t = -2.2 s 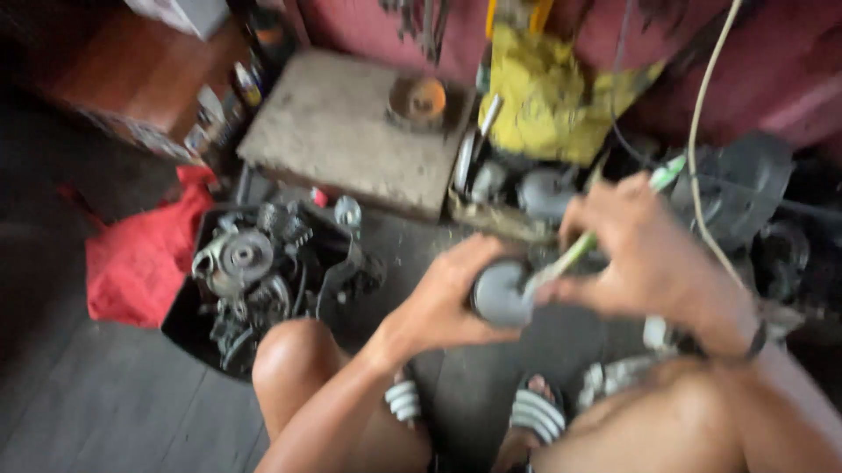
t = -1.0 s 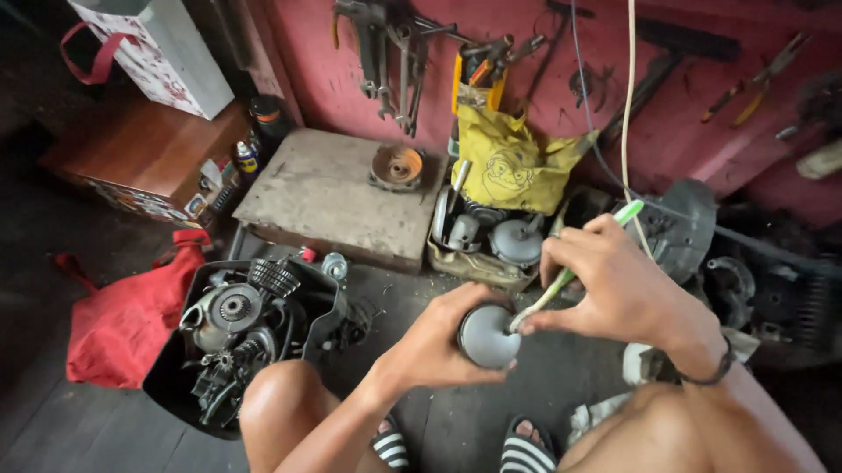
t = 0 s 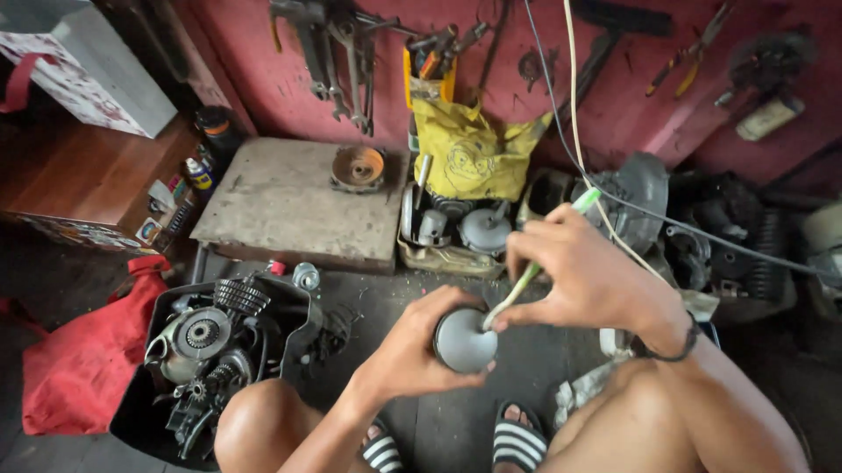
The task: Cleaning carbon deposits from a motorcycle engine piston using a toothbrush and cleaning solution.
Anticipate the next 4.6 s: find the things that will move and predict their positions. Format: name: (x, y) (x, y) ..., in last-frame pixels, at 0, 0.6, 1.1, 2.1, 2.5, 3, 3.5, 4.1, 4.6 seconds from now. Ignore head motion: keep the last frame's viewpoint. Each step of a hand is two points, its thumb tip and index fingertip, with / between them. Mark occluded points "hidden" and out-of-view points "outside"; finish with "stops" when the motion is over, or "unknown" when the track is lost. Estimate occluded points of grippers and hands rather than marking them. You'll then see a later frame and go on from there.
green and white toothbrush: (538, 261) (529, 291) (534, 282) (531, 270) (524, 277) (525, 278) (524, 286) (543, 261) (539, 261)

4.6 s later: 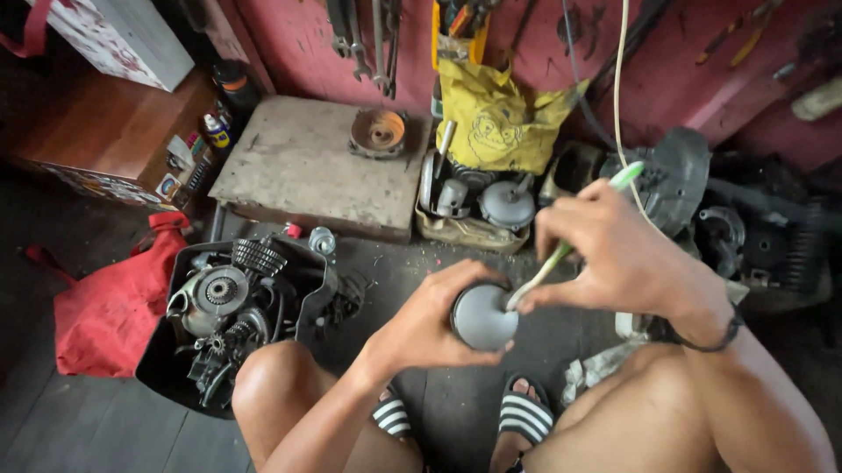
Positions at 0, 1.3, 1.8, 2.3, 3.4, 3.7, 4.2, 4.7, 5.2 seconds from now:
gray metal piston: (484, 317) (482, 326) (482, 326) (480, 326) (476, 316) (473, 311) (469, 312) (470, 312) (463, 310)
green and white toothbrush: (572, 239) (570, 239) (577, 243) (571, 233) (547, 277) (552, 258) (561, 235) (558, 239) (580, 254)
left hand: (501, 350)/(504, 289) (498, 357)/(501, 299) (492, 366)/(504, 302) (492, 359)/(500, 298) (487, 355)/(496, 290) (486, 352)/(493, 292) (485, 348)/(492, 290) (484, 346)/(490, 283) (482, 347)/(486, 287)
right hand: (523, 322)/(545, 270) (516, 322)/(541, 267) (520, 333)/(545, 275) (522, 314)/(544, 264) (514, 344)/(534, 287) (514, 334)/(536, 281) (511, 326)/(534, 271) (515, 315)/(537, 265) (529, 329)/(560, 275)

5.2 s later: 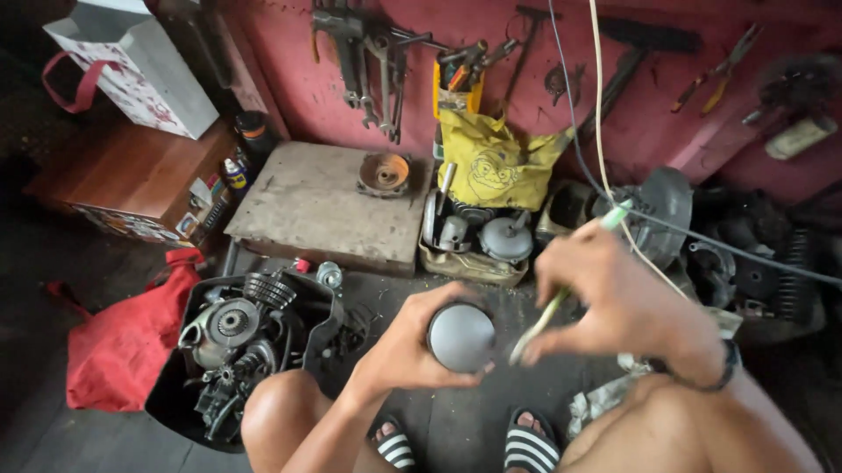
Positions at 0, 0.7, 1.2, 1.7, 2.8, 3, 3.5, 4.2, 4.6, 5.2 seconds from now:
gray metal piston: (462, 338) (475, 357) (482, 351) (491, 346) (477, 341) (481, 339) (477, 339) (465, 358) (459, 352) (455, 353)
green and white toothbrush: (568, 282) (539, 280) (540, 295) (555, 254) (532, 294) (537, 296) (532, 299) (534, 310) (556, 280) (537, 300)
left hand: (481, 373)/(483, 315) (494, 391)/(496, 333) (491, 389)/(500, 330) (492, 386)/(497, 324) (495, 379)/(496, 322) (498, 373)/(493, 312) (501, 369)/(491, 314) (489, 388)/(491, 332) (481, 394)/(484, 330) (479, 385)/(483, 332)
right hand: (525, 355)/(551, 303) (504, 346)/(526, 293) (505, 365)/(523, 314) (502, 342)/(525, 290) (503, 357)/(520, 308) (504, 361)/(527, 302) (499, 359)/(521, 304) (497, 374)/(525, 312) (498, 359)/(528, 299) (493, 366)/(525, 304)

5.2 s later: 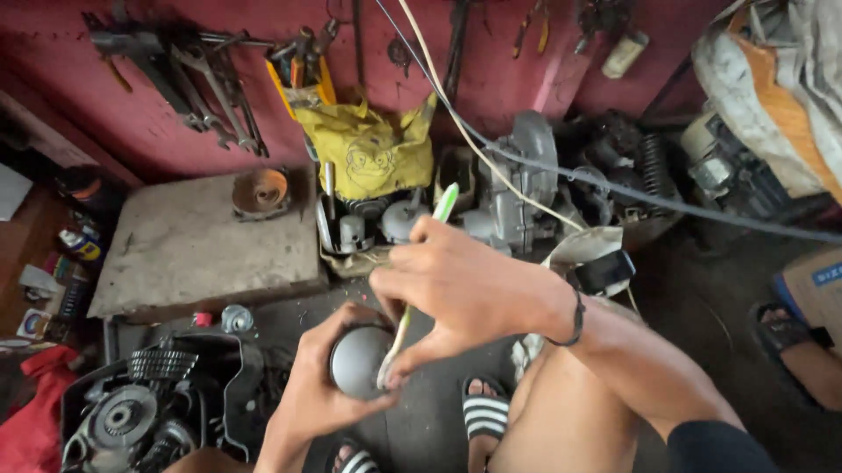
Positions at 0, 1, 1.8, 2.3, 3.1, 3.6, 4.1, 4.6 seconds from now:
gray metal piston: (363, 363) (370, 356) (366, 340) (359, 348) (363, 351) (366, 355) (366, 360) (372, 361)
green and white toothbrush: (416, 286) (416, 292) (424, 256) (421, 263) (419, 256) (418, 271) (424, 265) (420, 271)
left hand: (398, 384)/(385, 332) (397, 387)/(381, 318) (390, 377)/(370, 311) (385, 380)/(364, 314) (394, 385)/(376, 316) (398, 388)/(380, 326) stops
right hand: (391, 367)/(406, 294) (411, 366)/(411, 306) (424, 334)/(418, 282) (421, 343)/(414, 288) (411, 358)/(410, 297) (408, 371)/(407, 307) (413, 381)/(414, 305) (408, 379)/(412, 308)

